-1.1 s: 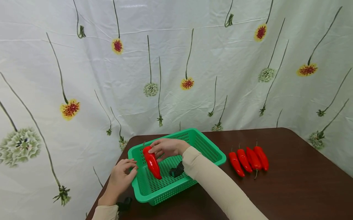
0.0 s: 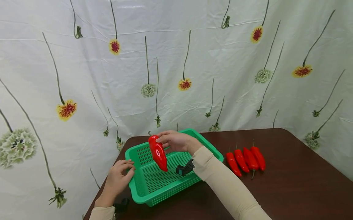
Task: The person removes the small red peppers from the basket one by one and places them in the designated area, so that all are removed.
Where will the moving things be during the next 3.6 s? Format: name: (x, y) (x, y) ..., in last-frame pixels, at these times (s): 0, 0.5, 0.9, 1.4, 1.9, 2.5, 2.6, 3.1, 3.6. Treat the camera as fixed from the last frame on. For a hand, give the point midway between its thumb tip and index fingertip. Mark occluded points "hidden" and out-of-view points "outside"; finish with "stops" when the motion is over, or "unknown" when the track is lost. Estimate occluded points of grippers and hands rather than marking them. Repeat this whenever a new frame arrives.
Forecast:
red chili pepper: (158, 153) (169, 148) (176, 147) (187, 147) (203, 146) (217, 147) (219, 147) (227, 144) (235, 141)
right hand: (148, 141) (158, 135) (166, 134) (177, 133) (195, 133) (209, 135) (211, 135) (219, 132) (230, 130)

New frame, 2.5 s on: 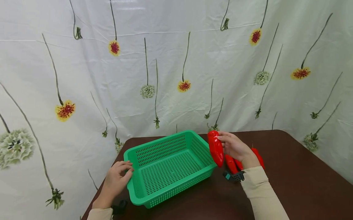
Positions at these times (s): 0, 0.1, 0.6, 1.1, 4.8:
red chili pepper: (216, 149) (218, 148) (226, 146) (234, 143) (269, 154)
right hand: (208, 137) (210, 136) (218, 134) (229, 131) (262, 143)

